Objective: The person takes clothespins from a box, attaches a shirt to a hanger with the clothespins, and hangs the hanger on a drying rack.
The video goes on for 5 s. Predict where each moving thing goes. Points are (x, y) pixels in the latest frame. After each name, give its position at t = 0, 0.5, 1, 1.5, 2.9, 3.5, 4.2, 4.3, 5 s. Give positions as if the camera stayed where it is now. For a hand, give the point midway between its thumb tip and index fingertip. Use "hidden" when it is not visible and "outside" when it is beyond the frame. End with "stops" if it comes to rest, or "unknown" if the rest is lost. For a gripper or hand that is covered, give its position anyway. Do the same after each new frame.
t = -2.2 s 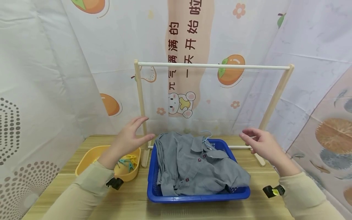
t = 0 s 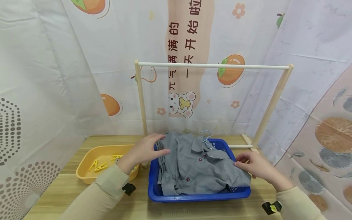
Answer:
gray shirt on a blue hanger: (197, 166) (197, 166) (197, 166) (196, 165) (197, 165) (197, 163) (198, 160) (198, 159) (200, 155)
left hand: (166, 145) (168, 151) (169, 154) (169, 156) (170, 156) (169, 156) (167, 151) (166, 150) (161, 139)
right hand: (234, 165) (233, 169) (230, 171) (231, 172) (233, 172) (235, 166) (238, 154) (239, 152) (247, 142)

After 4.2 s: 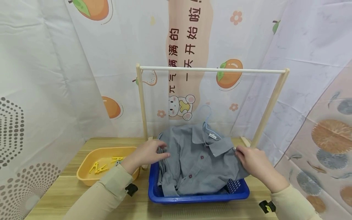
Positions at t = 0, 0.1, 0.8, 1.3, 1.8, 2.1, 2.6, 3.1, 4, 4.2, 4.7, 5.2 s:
gray shirt on a blue hanger: (198, 161) (198, 160) (200, 156) (200, 151) (198, 151) (196, 152) (194, 154) stops
left hand: (167, 153) (166, 152) (161, 141) (153, 135) (144, 133) (141, 133) (133, 132) (126, 130) (112, 132) (109, 132) (107, 133) (107, 135)
right hand: (237, 155) (237, 153) (245, 143) (246, 133) (243, 133) (241, 137) (238, 143) (236, 142) (233, 139) stops

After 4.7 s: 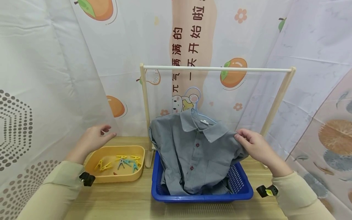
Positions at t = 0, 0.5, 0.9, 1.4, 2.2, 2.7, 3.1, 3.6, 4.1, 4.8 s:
left hand: (111, 131) (112, 134) (112, 136) (111, 141) (109, 152) (110, 160) (109, 165) (108, 168) (107, 168) (109, 165)

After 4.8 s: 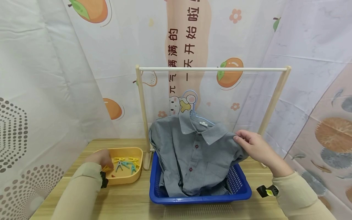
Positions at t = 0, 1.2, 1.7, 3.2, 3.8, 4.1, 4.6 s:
yellow clothespin: (108, 169) (108, 155) (114, 143) (117, 136) (127, 135) (133, 135) (141, 134)
left hand: (107, 168) (110, 152) (114, 144) (116, 135) (125, 134) (131, 134) (138, 133)

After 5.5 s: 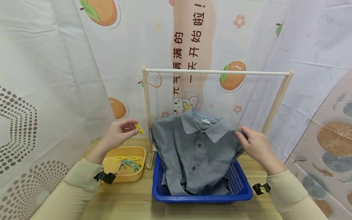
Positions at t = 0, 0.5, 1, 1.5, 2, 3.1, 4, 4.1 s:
gray shirt on a blue hanger: (196, 152) (191, 151) (188, 151) (191, 150) stops
yellow clothespin: (140, 128) (132, 128) (129, 128) (130, 127) (134, 122) (147, 117) (153, 116) (153, 116)
left hand: (136, 128) (129, 127) (124, 128) (126, 127) (130, 122) (141, 116) (147, 115) (147, 115)
right hand: (238, 136) (231, 132) (225, 132) (230, 132) stops

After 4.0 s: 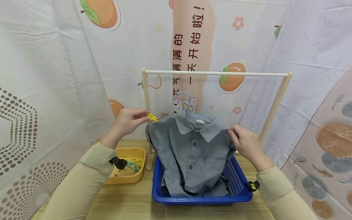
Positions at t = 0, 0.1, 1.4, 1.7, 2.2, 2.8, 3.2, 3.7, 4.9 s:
yellow clothespin: (152, 117) (153, 117) (157, 120) (157, 122) (156, 121) (155, 121) (155, 121) (155, 122) (159, 125)
left hand: (147, 116) (147, 116) (152, 119) (152, 120) (152, 120) (152, 119) (151, 120) (151, 121) (136, 117)

